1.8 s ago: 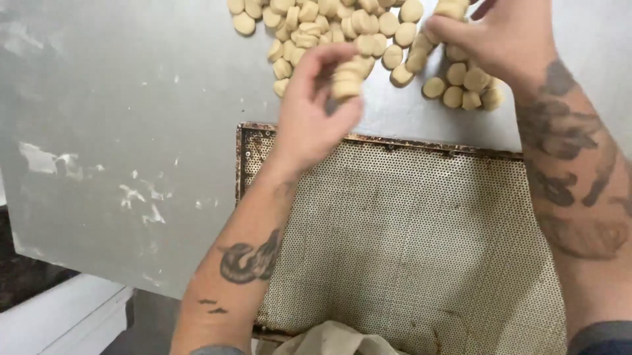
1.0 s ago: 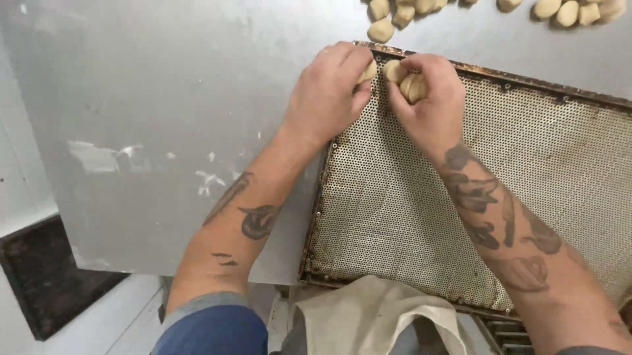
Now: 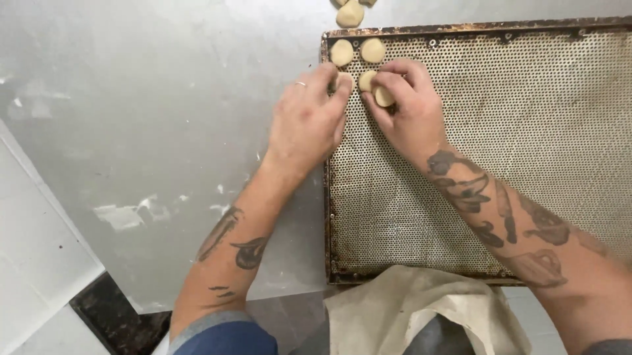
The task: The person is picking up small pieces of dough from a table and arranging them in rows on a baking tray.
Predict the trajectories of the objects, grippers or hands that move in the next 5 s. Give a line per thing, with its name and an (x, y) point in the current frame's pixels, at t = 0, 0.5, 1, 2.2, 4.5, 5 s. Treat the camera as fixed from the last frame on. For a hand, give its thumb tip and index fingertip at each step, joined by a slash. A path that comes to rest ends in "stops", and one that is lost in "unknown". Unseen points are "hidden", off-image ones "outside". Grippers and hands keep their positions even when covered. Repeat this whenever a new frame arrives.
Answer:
stack of dough pieces: (382, 94) (391, 121) hidden hidden hidden hidden
round dough piece: hidden hidden (357, 117) (347, 108) stops
left hand: (344, 105)/(346, 77) (356, 124)/(353, 106) (357, 130)/(357, 116) (351, 122)/(347, 112) outside outside
right hand: (366, 94)/(377, 80) (371, 118)/(394, 116) (367, 124)/(374, 104) (371, 122)/(369, 111) outside outside

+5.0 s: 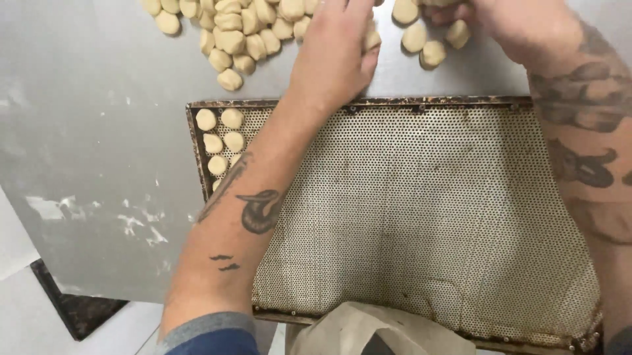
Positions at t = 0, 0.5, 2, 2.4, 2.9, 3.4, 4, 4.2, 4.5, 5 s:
stack of dough pieces: (370, 35) (382, 15) hidden hidden hidden hidden hidden hidden (197, 263) hidden
stack of dough pieces: (439, 3) (471, 29) (248, 226) (245, 219) (242, 236) (250, 254) (245, 259) (243, 260) (241, 263) (249, 269)
round dough piece: hidden hidden (213, 214) (213, 214) (203, 219) (199, 227) stops
round dough piece: hidden hidden (234, 212) (234, 212) (226, 216) (216, 227) stops
round dough piece: hidden hidden hidden hidden hidden (211, 244) (216, 235) (207, 242) (198, 246) (198, 246)
left hand: (369, 43)/(372, 5) (383, 37)/(381, 1) (198, 215)/(204, 211) (202, 205)/(207, 193) (195, 236)/(196, 224) (216, 254)/(204, 244) (216, 245)/(217, 239) (207, 255)/(208, 244) (208, 269)/(206, 252) (211, 273)/(211, 268)
right hand: outside/(426, 18) (447, 61)/(490, 8) (233, 211)/(231, 206) (227, 203)/(228, 193) (230, 227)/(227, 219) (235, 241)/(238, 240) (237, 245)/(233, 238) (235, 254)/(233, 242) (241, 266)/(238, 254) (244, 263)/(244, 267)

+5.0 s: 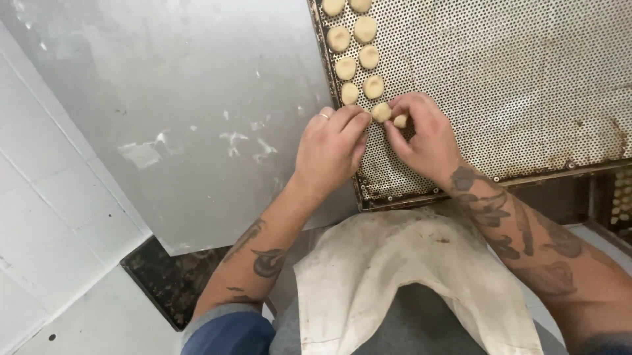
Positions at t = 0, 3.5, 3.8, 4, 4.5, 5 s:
stack of dough pieces: hidden hidden outside outside outside (333, 180)
stack of dough pieces: hidden hidden hidden outside outside (426, 161)
round dough piece: (366, 113) (358, 135) stops
round dough piece: (381, 112) (381, 127) stops

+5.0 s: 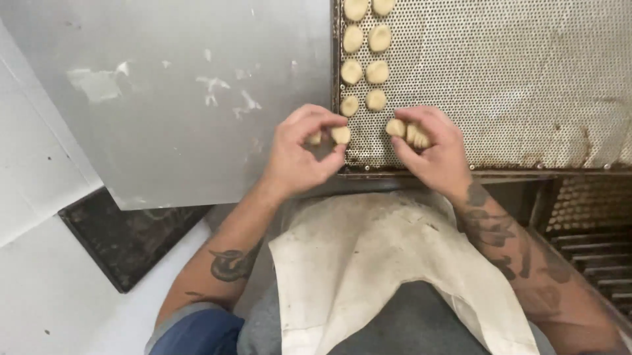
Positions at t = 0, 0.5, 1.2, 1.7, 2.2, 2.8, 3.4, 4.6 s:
stack of dough pieces: (318, 136) (328, 156) hidden hidden hidden hidden (339, 55) hidden
stack of dough pieces: (416, 134) (404, 156) hidden hidden (400, 145) (414, 111) (432, 70) hidden
round dough piece: (340, 134) (355, 132) stops
round dough piece: (396, 127) (375, 126) (375, 126) (375, 126) (377, 131) stops
left hand: (347, 146)/(348, 121) (336, 167)/(342, 147) (351, 174)/(358, 163) (348, 177)/(357, 165) (360, 151)/(357, 133) (356, 125)/(366, 114) (343, 65)/(349, 35) outside
right hand: (392, 140)/(396, 113) (398, 163)/(393, 134) (376, 172)/(374, 154) (383, 157)/(386, 146) (381, 137)/(385, 126) (383, 114)/(386, 103) (416, 86)/(422, 58) outside

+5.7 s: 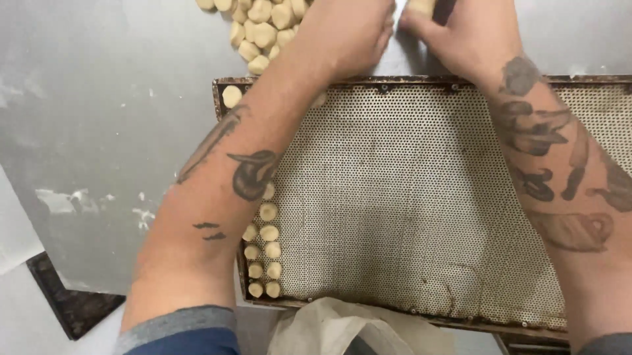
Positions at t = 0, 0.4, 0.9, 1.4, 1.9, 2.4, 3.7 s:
stack of dough pieces: hidden (327, 25) hidden hidden hidden (375, 113) hidden
stack of dough pieces: (420, 8) (474, 38) (383, 112) (377, 114) (372, 116) (451, 108) (516, 102)
round dough piece: hidden hidden (344, 89) (291, 85) (352, 89) hidden (340, 93)
round dough piece: hidden hidden (368, 89) (308, 90) (366, 90) hidden (377, 91)
left hand: (375, 35)/(375, 31) (354, 37)/(344, 24) (350, 114)/(325, 103) (276, 109)/(268, 102) (328, 113)/(329, 103) (391, 118)/(391, 103) (485, 122)/(484, 101)
right hand: (412, 16)/(444, 14) (465, 52)/(465, 18) (360, 107)/(367, 98) (290, 101)/(297, 101) (357, 101)/(360, 97) (438, 108)/(448, 92) (505, 105)/(519, 91)

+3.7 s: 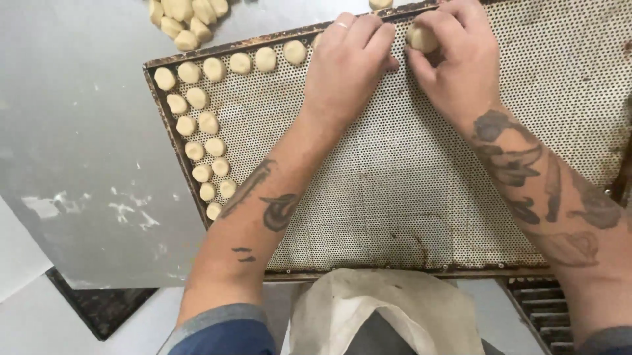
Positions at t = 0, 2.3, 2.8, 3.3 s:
left hand: (397, 64)/(383, 41) outside outside (409, 66)/(412, 23)

